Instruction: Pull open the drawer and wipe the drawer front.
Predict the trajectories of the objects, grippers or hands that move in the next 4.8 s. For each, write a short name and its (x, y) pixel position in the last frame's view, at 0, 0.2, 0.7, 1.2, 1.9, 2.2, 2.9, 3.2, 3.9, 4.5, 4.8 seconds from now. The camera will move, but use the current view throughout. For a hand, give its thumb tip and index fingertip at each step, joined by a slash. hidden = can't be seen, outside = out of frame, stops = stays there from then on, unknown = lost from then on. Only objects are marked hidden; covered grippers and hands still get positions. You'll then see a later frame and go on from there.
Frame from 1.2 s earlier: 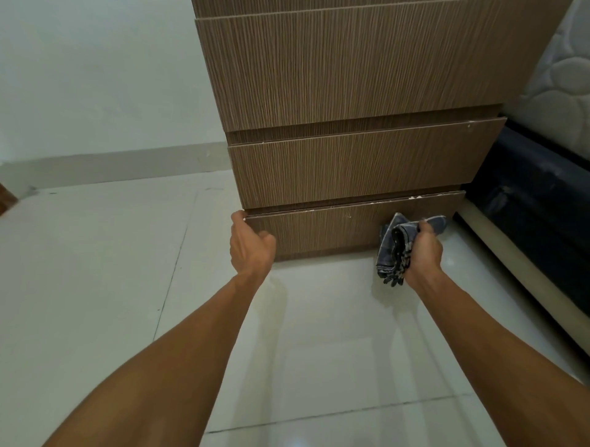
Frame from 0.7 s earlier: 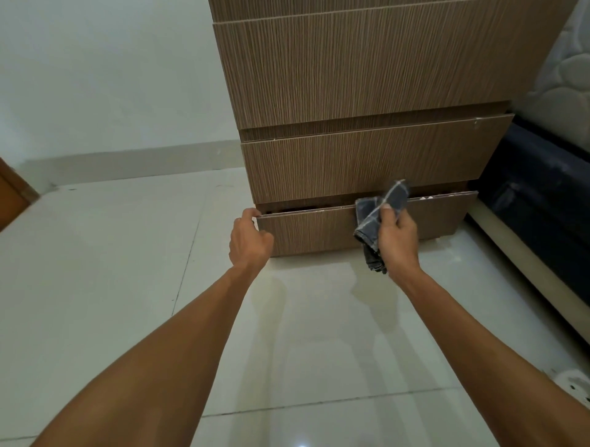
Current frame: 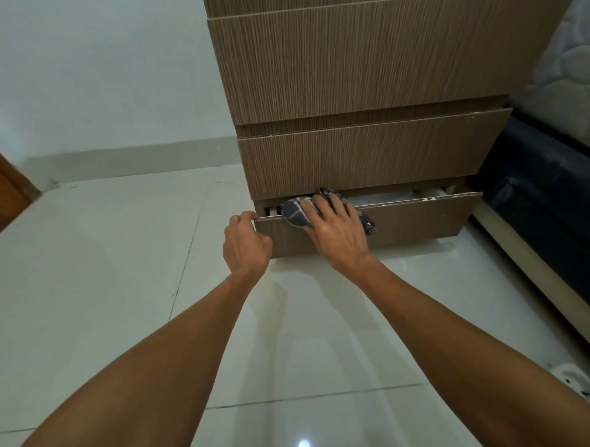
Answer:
dark gray plaid rag: (323, 210) (369, 207) (457, 195) (473, 189) (492, 222) (464, 196) (403, 220) (342, 232) (291, 251) (434, 216) (417, 211)
brown wood-grain drawer: (372, 227) (363, 228) (364, 228) (363, 226) (365, 224) (364, 226) (359, 224) (369, 224) (368, 226) (362, 225) (359, 222)
left hand: (258, 235)/(253, 215) (278, 241)/(280, 214) (304, 235)/(305, 214) (305, 234)/(305, 216) (305, 231)/(305, 214) (307, 232)/(305, 214) (304, 221)/(308, 209) (298, 205)/(314, 209) (309, 210)/(299, 221) (312, 204)/(301, 214) (312, 203)/(302, 210)
right hand: (308, 229)/(309, 203) (354, 223)/(355, 197) (454, 227)/(451, 185) (468, 212)/(487, 176) (477, 210)/(507, 203) (459, 210)/(459, 179) (412, 205)/(406, 212) (346, 219)/(337, 213) (307, 243)/(291, 234) (453, 218)/(438, 210) (418, 205)/(411, 200)

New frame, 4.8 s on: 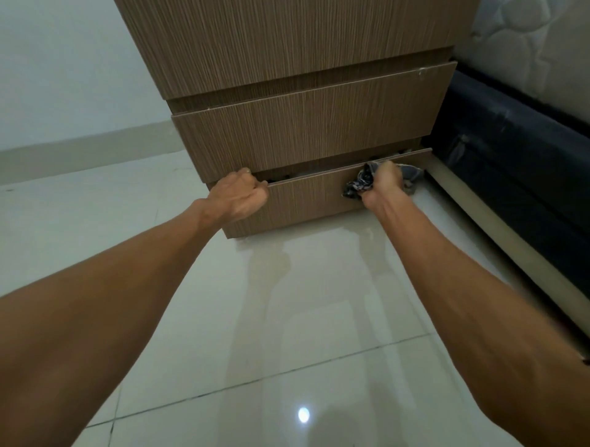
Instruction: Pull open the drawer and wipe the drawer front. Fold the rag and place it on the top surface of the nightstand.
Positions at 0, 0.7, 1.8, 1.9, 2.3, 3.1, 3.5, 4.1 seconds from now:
dark gray plaid rag: (376, 178) (251, 264) (367, 199) (354, 205) (285, 220) (241, 253) (260, 251) (163, 144)
left hand: (266, 180)/(258, 189) (257, 222)/(260, 205) (243, 227)/(261, 184) (241, 227)/(259, 184) (242, 224)/(256, 185) (214, 235)/(221, 207) (239, 242)/(241, 241) (108, 119)/(118, 129)
right hand: (376, 172)/(370, 167) (254, 253)/(243, 255) (368, 201)/(369, 194) (355, 208)/(355, 199) (280, 219)/(287, 211) (251, 249)/(237, 248) (282, 223)/(267, 237) (175, 104)/(203, 130)

